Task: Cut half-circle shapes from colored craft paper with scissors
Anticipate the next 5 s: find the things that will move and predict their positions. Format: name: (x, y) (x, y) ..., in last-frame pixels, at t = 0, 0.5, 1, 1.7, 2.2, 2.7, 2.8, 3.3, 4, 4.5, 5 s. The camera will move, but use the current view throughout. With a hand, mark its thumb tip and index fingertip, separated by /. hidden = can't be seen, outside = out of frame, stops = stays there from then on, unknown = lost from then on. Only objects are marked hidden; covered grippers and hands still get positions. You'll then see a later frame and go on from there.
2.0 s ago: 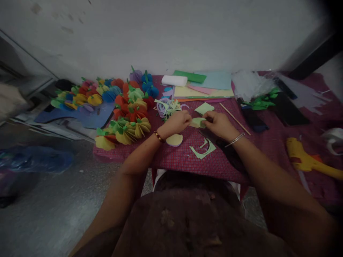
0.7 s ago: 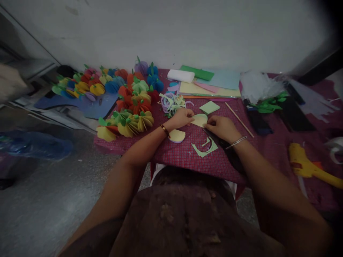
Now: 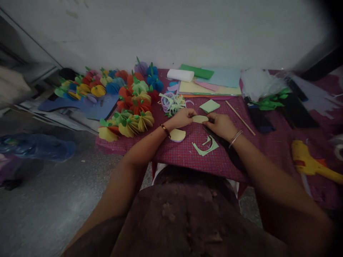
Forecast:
black-handled scissors: (228, 148) (228, 148) (228, 148) (228, 148) (228, 148) (228, 148) (228, 148) (229, 147) (224, 150) (251, 154) (237, 152)
yellow half-circle paper template: (200, 119) (200, 117) (201, 118) (209, 108) (205, 111) (203, 110) (197, 106) (171, 86) (186, 91) (214, 122) (213, 126)
left hand: (191, 121)/(196, 121) (188, 121)/(193, 121) (192, 119)/(192, 121) (203, 101)/(202, 113) (206, 108)/(202, 116) (210, 111)/(202, 117) (201, 104)/(196, 114) (173, 83)/(174, 91) (189, 87)/(185, 99) (220, 119)/(218, 123) (217, 123)/(215, 132)
right hand: (204, 123)/(205, 124) (204, 121)/(206, 123) (203, 123)/(206, 122) (207, 117)/(211, 121) (203, 118)/(209, 121) (200, 120)/(204, 121) (206, 117)/(207, 118) (237, 161)/(234, 152) (235, 163)/(231, 144) (269, 185)/(232, 144) (244, 168)/(221, 146)

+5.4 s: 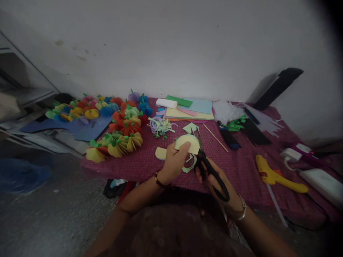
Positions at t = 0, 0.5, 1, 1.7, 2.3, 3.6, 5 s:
left hand: (190, 142)/(191, 149) (190, 141)/(192, 145) (191, 139)/(190, 141) (191, 145)/(190, 152) (192, 147)/(191, 153) (189, 147)/(189, 151) (188, 147)/(187, 152)
right hand: (208, 176)/(196, 158) (207, 174)/(197, 167) (209, 175)/(201, 174) (207, 172)/(196, 161) (208, 174)/(196, 165) (208, 176)/(197, 168) (208, 172)/(204, 158)

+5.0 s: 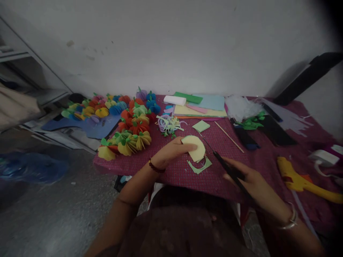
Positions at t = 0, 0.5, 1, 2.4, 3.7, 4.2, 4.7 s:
black-handled scissors: (227, 167) (227, 165) hidden hidden (243, 168) stops
yellow half-circle paper template: (194, 148) (191, 146) (195, 138) (194, 141) (187, 141) stops
light green paper piece: hidden (191, 148) hidden (193, 142) (185, 130) (192, 137) (191, 142)
left hand: (201, 148)/(199, 153) (192, 148)/(193, 148) (196, 146)/(194, 138) (184, 137)/(186, 138) (181, 137)/(183, 136) (181, 128)/(182, 131) (192, 144)/(187, 142)
right hand: (222, 175)/(217, 159) (232, 165)/(226, 157) (196, 139)/(197, 141) (193, 142)/(195, 144) (192, 137)/(191, 137) (193, 137)/(197, 141) (194, 138)/(197, 141)

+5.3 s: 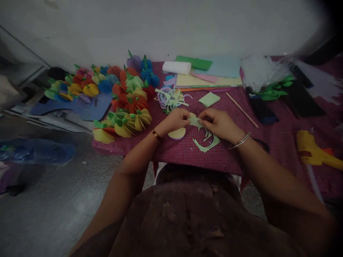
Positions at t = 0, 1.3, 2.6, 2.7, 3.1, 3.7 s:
light green paper piece: (195, 122) (195, 122) (188, 127) (185, 129) (171, 133) (187, 112)
left hand: (188, 122)/(187, 124) (186, 122)/(190, 124) (184, 106)/(182, 110) (184, 105)/(181, 110) (182, 105)/(179, 110) (186, 104)/(182, 110)
right hand: (200, 122)/(199, 123) (200, 126)/(205, 128) (193, 128)/(196, 128) (190, 131)/(190, 131) (178, 136)/(178, 137) (191, 112)/(197, 113)

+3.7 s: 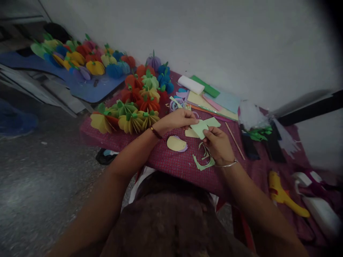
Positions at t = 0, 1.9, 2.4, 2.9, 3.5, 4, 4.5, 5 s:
yellow half-circle paper template: (191, 133) (191, 133) (191, 133) (189, 132) (200, 129) (187, 151) (176, 145) (171, 140)
light green paper piece: (199, 129) (222, 137) stops
stack of yellow and purple paper half-circles: (177, 144) (177, 144) (175, 144) (177, 148) (176, 144) (179, 150) (177, 144) (171, 141)
left hand: (200, 122)/(194, 126) (184, 138)/(189, 138) (172, 143)/(177, 140) (173, 148)/(179, 149) (179, 139)/(185, 137) (177, 131)/(190, 145) (181, 152)/(181, 147) (172, 143)/(170, 142)
right hand: (202, 130)/(205, 132) (225, 135)/(226, 132) (222, 135)/(222, 130) (191, 134)/(189, 126) (200, 130)/(200, 129) (194, 151)/(185, 153) (220, 146)/(212, 144) (227, 159)/(221, 157)

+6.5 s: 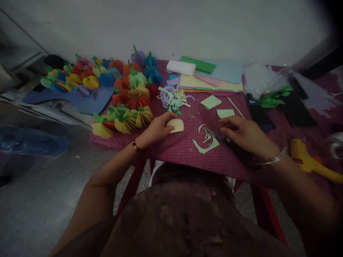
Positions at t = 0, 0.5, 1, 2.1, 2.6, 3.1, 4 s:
black-handled scissors: (237, 148) (235, 143) (249, 147) (265, 147) stops
light green paper scraps: (206, 142) (217, 143) (213, 131) (175, 97) hidden hidden hidden
folded light green paper square: (211, 102) (211, 102) (211, 102) (211, 102) (211, 102) (212, 97) (267, 86)
left hand: (171, 128)/(176, 118) (200, 145)/(195, 140) (203, 134)/(206, 125) (165, 92)/(169, 91) (213, 99)/(213, 102) (222, 116)/(225, 112) (225, 106)/(226, 107)
right hand: (219, 129)/(214, 125) (227, 143)/(224, 137) (238, 146)/(235, 141) (238, 146)/(234, 141) (250, 147)/(245, 142) (252, 147)/(247, 142) (274, 86)/(278, 94)

